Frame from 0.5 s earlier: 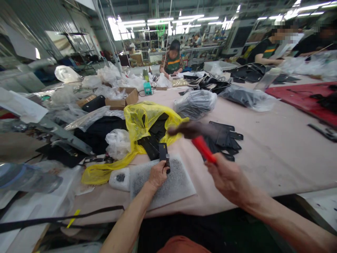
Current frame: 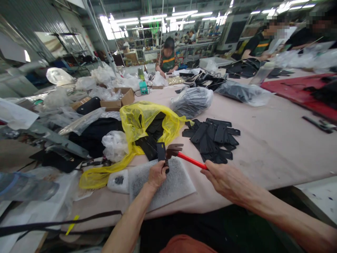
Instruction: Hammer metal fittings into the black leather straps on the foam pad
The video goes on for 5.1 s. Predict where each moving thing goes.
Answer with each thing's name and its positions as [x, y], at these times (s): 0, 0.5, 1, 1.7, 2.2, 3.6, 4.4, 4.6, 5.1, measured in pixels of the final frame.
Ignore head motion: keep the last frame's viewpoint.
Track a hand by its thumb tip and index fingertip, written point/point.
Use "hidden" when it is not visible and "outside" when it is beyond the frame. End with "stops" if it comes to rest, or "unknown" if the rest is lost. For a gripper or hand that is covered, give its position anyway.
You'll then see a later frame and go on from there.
red and black claw hammer: [203, 166] [196, 162] [201, 167] stops
metal punch tool: [165, 162] [162, 159] [148, 155] [152, 159] [144, 159] [146, 159] [145, 160] [145, 159] [149, 157]
black leather strap: [162, 156] [162, 156] [162, 156] [163, 156] [173, 152] [212, 136] stops
black leather strap: hidden hidden hidden hidden hidden [152, 144] [160, 147] [166, 170] [165, 179]
left hand: [165, 166]/[167, 165] [164, 166]/[166, 165] [155, 159]/[158, 158] [158, 164]/[160, 162] [150, 162]/[151, 162] [151, 162]/[153, 163] [151, 163]/[152, 163] [150, 162]/[152, 162] [155, 161]/[156, 160]
right hand: [200, 169]/[208, 174] [191, 166]/[189, 159] [169, 168]/[166, 161] [166, 155]/[166, 150] [173, 146]/[173, 147] [166, 140]/[165, 140] [166, 150]/[165, 151] [172, 173]/[169, 163] [170, 185]/[169, 173]

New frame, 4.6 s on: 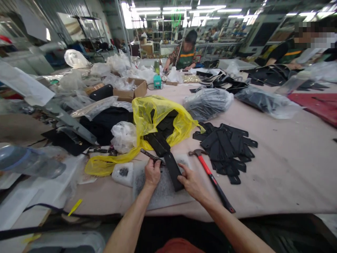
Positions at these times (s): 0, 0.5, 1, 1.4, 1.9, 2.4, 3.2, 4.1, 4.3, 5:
red and black claw hammer: [210, 175] [210, 175] [210, 175] [210, 175] [210, 175] [210, 175] [222, 154] [293, 129] [212, 168] [206, 167]
metal punch tool: [152, 157] [158, 156] [160, 158] [162, 158] [162, 158] [166, 157] [170, 156] [171, 155] [171, 159] [167, 155]
black leather strap: [174, 171] [172, 181] stops
left hand: [158, 160]/[159, 161] [163, 161]/[164, 160] [167, 162]/[168, 160] [169, 161]/[169, 160] stops
right hand: [180, 175]/[178, 164] [177, 188]/[176, 175] [176, 189]/[176, 174] [176, 189]/[176, 174] [176, 189]/[177, 174] [177, 188]/[177, 178] [221, 156]/[221, 163] [268, 144]/[252, 150] [211, 170]/[215, 175] [170, 187]/[170, 170]

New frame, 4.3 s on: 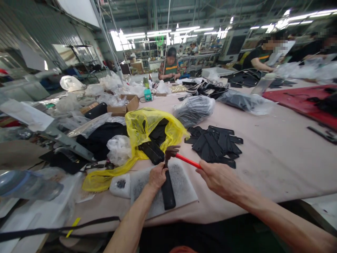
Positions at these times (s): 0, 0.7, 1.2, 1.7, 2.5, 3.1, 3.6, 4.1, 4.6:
metal punch tool: [165, 164] [161, 161] [154, 162] [150, 163] [154, 166] [157, 164] [156, 163] [158, 163] [160, 165]
black leather strap: [168, 188] [168, 184] [168, 184] [168, 182] [169, 177] [166, 160] stops
left hand: [165, 167]/[166, 165] [163, 165]/[165, 164] [159, 166]/[160, 165] [157, 166]/[159, 165] [160, 169]/[162, 167] [162, 169]/[165, 168] [162, 167]/[164, 165] [165, 167]/[166, 165] [166, 168]/[168, 166]
right hand: [196, 168]/[201, 172] [165, 190]/[165, 174] [166, 190]/[165, 175] [168, 201]/[165, 179] [167, 158]/[167, 159] [167, 150]/[168, 146] [174, 174]/[171, 169] stops

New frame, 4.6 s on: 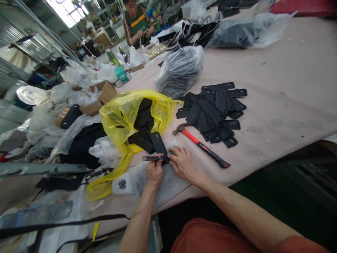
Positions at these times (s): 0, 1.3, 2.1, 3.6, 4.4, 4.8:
metal punch tool: [153, 158] [159, 154] [160, 153] [144, 153] [148, 157] [144, 159]
left hand: [160, 159]/[162, 155] [162, 160]/[164, 157] [162, 160]/[164, 158] [153, 156]/[156, 154] [154, 161]/[157, 157] [151, 161]/[152, 157]
right hand: [171, 162]/[167, 156] [195, 153]/[197, 152] unknown

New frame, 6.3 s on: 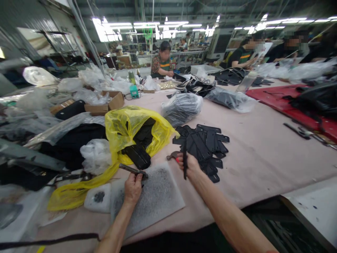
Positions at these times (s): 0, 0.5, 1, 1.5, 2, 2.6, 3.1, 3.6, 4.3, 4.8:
metal punch tool: [133, 171] [133, 171] [130, 171] [129, 171] [131, 171] [131, 171] [133, 170] [144, 168] [143, 170] [149, 167]
black leather strap: [185, 160] [200, 136] stops
black leather strap: hidden [140, 156] [138, 158] [155, 187] [157, 193] [161, 194] [157, 193] [154, 192] [153, 191] [157, 193]
left hand: [140, 174]/[142, 172] [139, 175]/[141, 174] [137, 175]/[140, 174] [137, 175]/[139, 175] [139, 175]/[140, 174] [138, 174]/[139, 173] [139, 174]/[141, 173] [148, 172]/[151, 170] [150, 172]/[152, 170] [152, 173]/[155, 170]
right hand: [184, 149]/[180, 152] [150, 160]/[150, 159] [145, 164]/[144, 160] [165, 195]/[165, 189] [168, 204]/[165, 197] [154, 173]/[149, 170] [158, 201]/[157, 184] [148, 200]/[154, 181] [149, 199]/[155, 180] [163, 188]/[164, 178]

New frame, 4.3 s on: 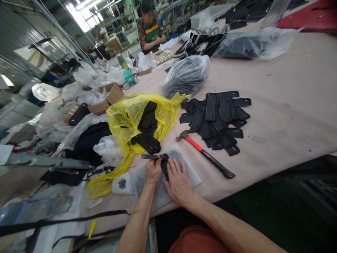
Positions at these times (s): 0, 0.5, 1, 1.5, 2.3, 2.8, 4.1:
red and black claw hammer: [202, 150] [202, 150] [200, 155] [190, 152] [189, 161] [201, 150] [203, 153]
metal punch tool: [153, 157] [159, 153] [160, 152] [161, 152] [162, 153] [157, 155] [146, 171]
left hand: [159, 158]/[162, 155] [162, 158]/[165, 155] [162, 159]/[164, 157] [162, 159]/[164, 157] [163, 159]/[164, 158] [163, 161]/[162, 156] [152, 174]/[153, 171]
right hand: [164, 181]/[166, 164] [175, 171]/[175, 161] [196, 162]/[198, 162] [187, 153]/[196, 157] [189, 155]/[198, 159] [198, 155]/[199, 149] [168, 175]/[165, 166]

